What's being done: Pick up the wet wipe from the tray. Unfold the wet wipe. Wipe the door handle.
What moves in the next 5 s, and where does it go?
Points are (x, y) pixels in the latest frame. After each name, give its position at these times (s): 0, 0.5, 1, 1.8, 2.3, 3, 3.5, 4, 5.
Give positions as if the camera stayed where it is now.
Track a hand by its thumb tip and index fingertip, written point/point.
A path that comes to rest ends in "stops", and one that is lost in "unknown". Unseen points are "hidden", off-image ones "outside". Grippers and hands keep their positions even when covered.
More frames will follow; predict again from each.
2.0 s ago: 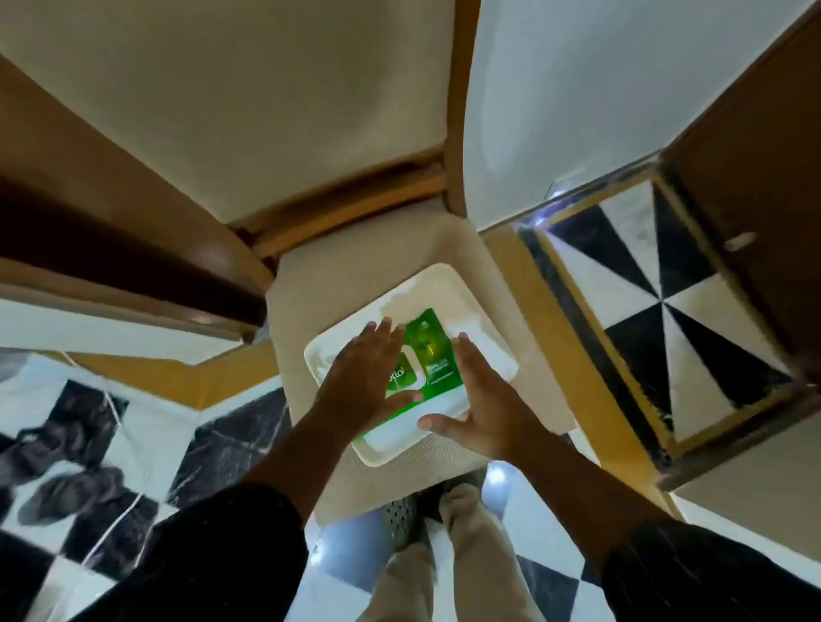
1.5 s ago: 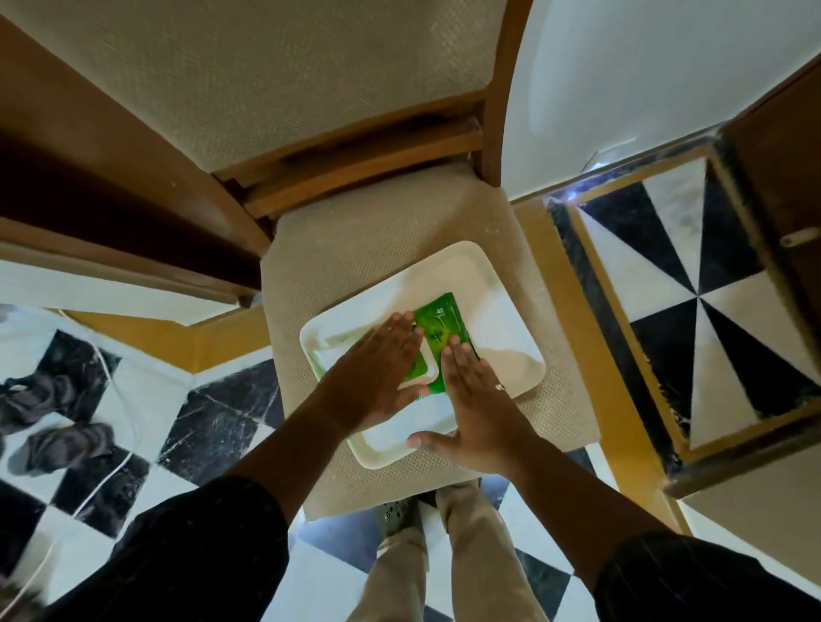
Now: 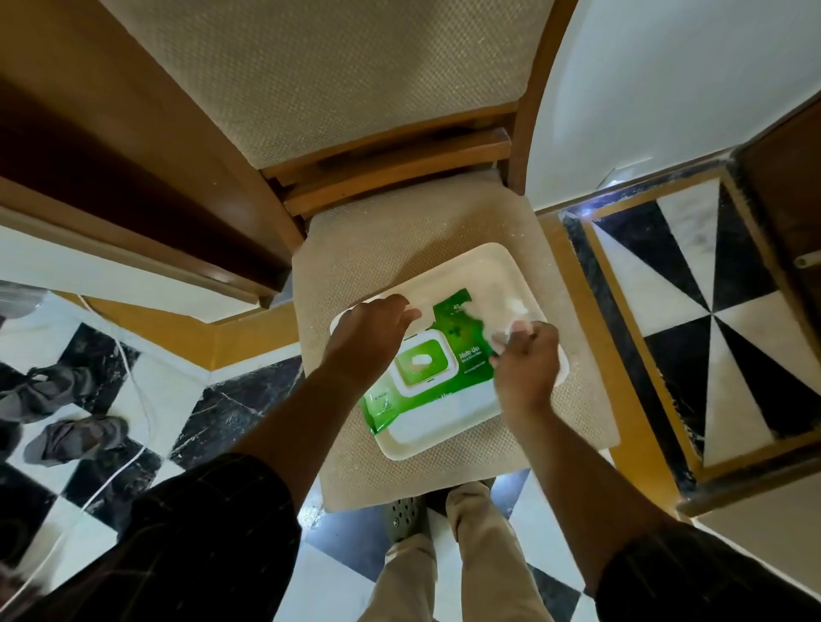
white wet wipe: (503, 321) (613, 316) hidden hidden hidden hidden hidden hidden hidden
left hand: (415, 307)/(403, 308) (458, 432)/(434, 360) unknown
right hand: (518, 324)/(515, 326) (653, 334)/(633, 344) unknown

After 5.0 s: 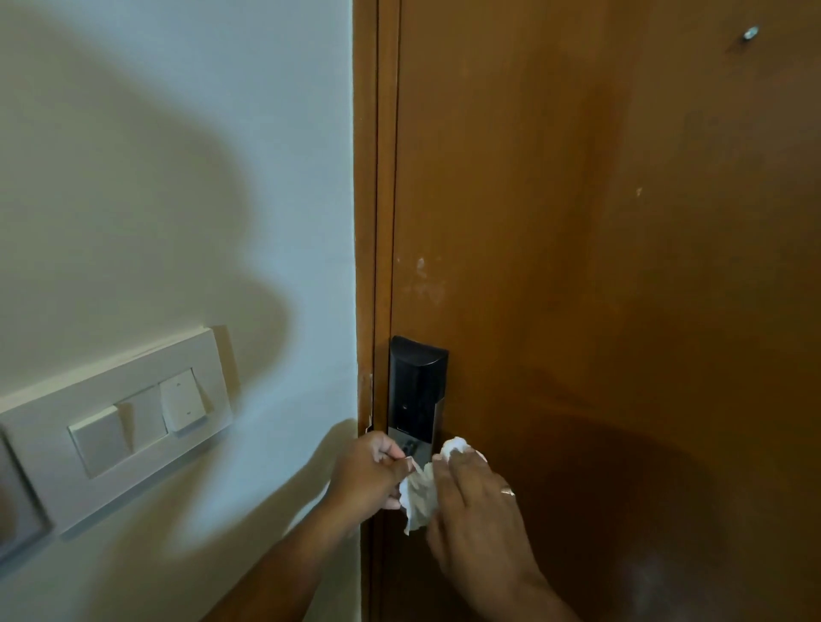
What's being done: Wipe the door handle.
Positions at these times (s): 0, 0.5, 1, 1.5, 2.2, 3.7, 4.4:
white wet wipe: (426, 485) (387, 495) (444, 495) (395, 456) (454, 522) (491, 486) (391, 444)
left hand: (410, 460)/(404, 457) (455, 358)/(427, 295) (482, 347)/(455, 267) (478, 348)/(456, 271) (477, 340)/(456, 268) (472, 342)/(455, 270) (483, 354)/(456, 269)
right hand: (434, 541)/(440, 474) (385, 496)/(370, 447) (465, 526)/(443, 499) (405, 513)/(399, 470) (477, 517)/(473, 482) (509, 500)/(501, 446) (394, 512)/(378, 471)

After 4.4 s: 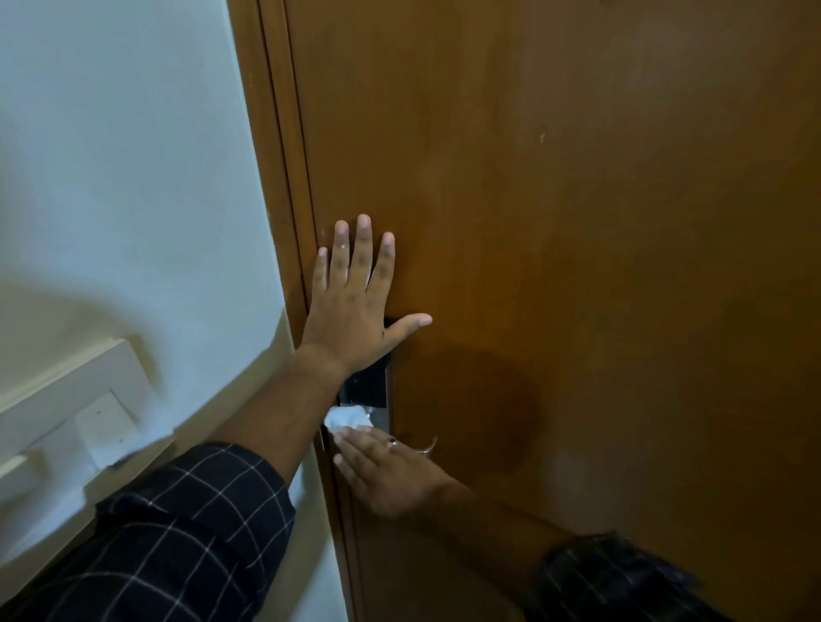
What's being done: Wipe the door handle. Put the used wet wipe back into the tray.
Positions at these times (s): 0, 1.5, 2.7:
white wet wipe: (349, 419) outside hidden
left hand: (426, 311)/(385, 233) outside unknown
right hand: (366, 481)/(342, 448) outside unknown

